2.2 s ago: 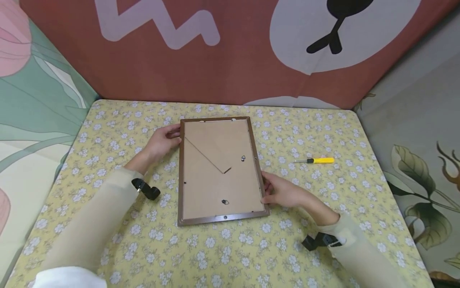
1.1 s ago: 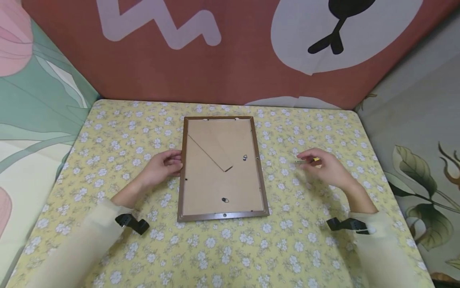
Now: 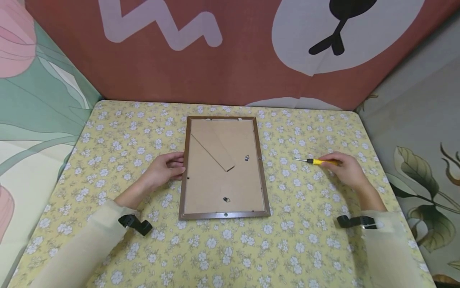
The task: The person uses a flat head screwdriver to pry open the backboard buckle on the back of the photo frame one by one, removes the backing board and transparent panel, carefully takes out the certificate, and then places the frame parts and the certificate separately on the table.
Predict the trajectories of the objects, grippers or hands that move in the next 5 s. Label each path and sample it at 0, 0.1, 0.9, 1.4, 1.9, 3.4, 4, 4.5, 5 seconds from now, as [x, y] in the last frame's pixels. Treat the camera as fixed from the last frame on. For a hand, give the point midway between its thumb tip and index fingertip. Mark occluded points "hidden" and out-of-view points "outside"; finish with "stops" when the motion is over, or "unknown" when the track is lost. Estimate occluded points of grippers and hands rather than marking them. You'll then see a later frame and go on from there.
yellow-handled screwdriver: [316, 162] [316, 161] [317, 160] [312, 160] [280, 166] [216, 175] [212, 175] [206, 174] hidden
right hand: [322, 162] [323, 161] [324, 158] [316, 159] [286, 165] [219, 175] [216, 176] [207, 173] [185, 174]

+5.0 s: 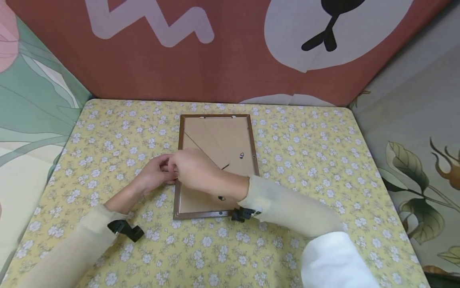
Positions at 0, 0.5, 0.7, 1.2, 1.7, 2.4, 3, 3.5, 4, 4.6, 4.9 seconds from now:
yellow-handled screwdriver: hidden hidden hidden [199, 168] [217, 169] [282, 156] [312, 160] stops
left hand: [179, 166] [176, 173] [180, 170] [180, 166] [179, 166] [179, 166] [179, 166] [179, 166] [179, 168] [178, 197] [179, 203]
right hand: [178, 174] [172, 173] [177, 169] [200, 163] [221, 167] [287, 153] [318, 158] [317, 161] [318, 158] [285, 128] [262, 118]

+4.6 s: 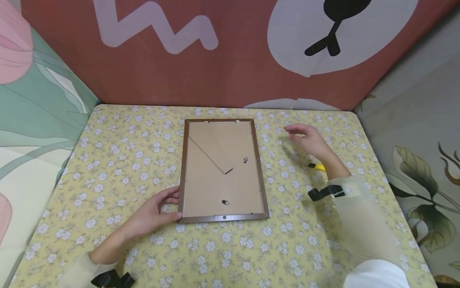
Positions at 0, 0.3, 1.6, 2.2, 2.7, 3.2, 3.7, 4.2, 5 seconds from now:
brown wooden photo frame: [221, 168] [221, 168] [222, 174] stops
brown backing board with stand: [221, 168] [221, 168] [222, 174] [223, 177] [219, 177] stops
left hand: [182, 201] [183, 207] [165, 188] [161, 164] [166, 146] [173, 139] [169, 158] [169, 166] [168, 166]
right hand: [289, 132] [266, 122] [269, 140] [278, 170] [276, 190] [275, 194] [277, 183] [256, 170] [234, 166]

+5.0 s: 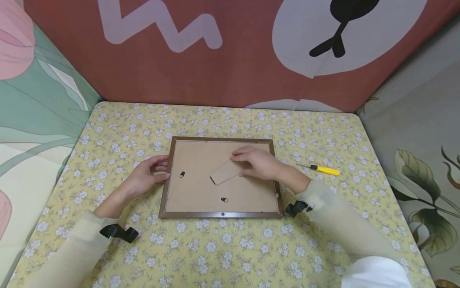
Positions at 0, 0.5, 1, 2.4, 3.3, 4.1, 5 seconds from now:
brown backing board with stand: [221, 175] [221, 175] [221, 175] [223, 179] [226, 192] stops
right hand: [237, 167] [236, 168] [236, 167] [238, 169] [241, 179] [286, 211] [288, 222]

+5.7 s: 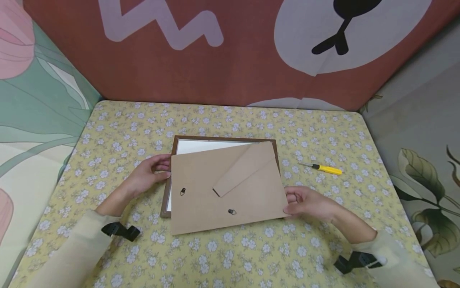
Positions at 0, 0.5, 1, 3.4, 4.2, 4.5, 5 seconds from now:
brown wooden photo frame: [224, 174] [224, 174] [224, 174] [225, 178] [225, 182] stops
brown backing board with stand: [226, 186] [229, 185] [245, 175] [325, 135] stops
white certificate sheet: [201, 146] [201, 146] [201, 146] [225, 178] [225, 182] stops
left hand: [171, 165] [172, 165] [172, 166] [174, 170] [174, 172] stops
right hand: [281, 202] [282, 191] [302, 180] [374, 146] [374, 147] [371, 147] [349, 142]

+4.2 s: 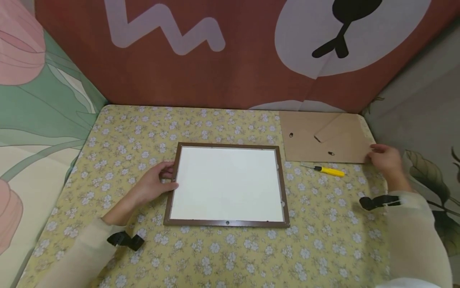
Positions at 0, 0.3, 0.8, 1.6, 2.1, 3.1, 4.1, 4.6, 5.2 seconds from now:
brown wooden photo frame: [227, 183] [227, 183] [228, 186] [229, 192] [229, 197] stops
white certificate sheet: [227, 183] [227, 183] [228, 186] [229, 192] [229, 197] [230, 197] [237, 197] [254, 193] [278, 158]
left hand: [177, 173] [177, 174] [177, 176] [178, 182] [178, 186] stops
right hand: [376, 149] [373, 148] [351, 143] [281, 170] [272, 179] [267, 182] [282, 184] [299, 179] [324, 154]

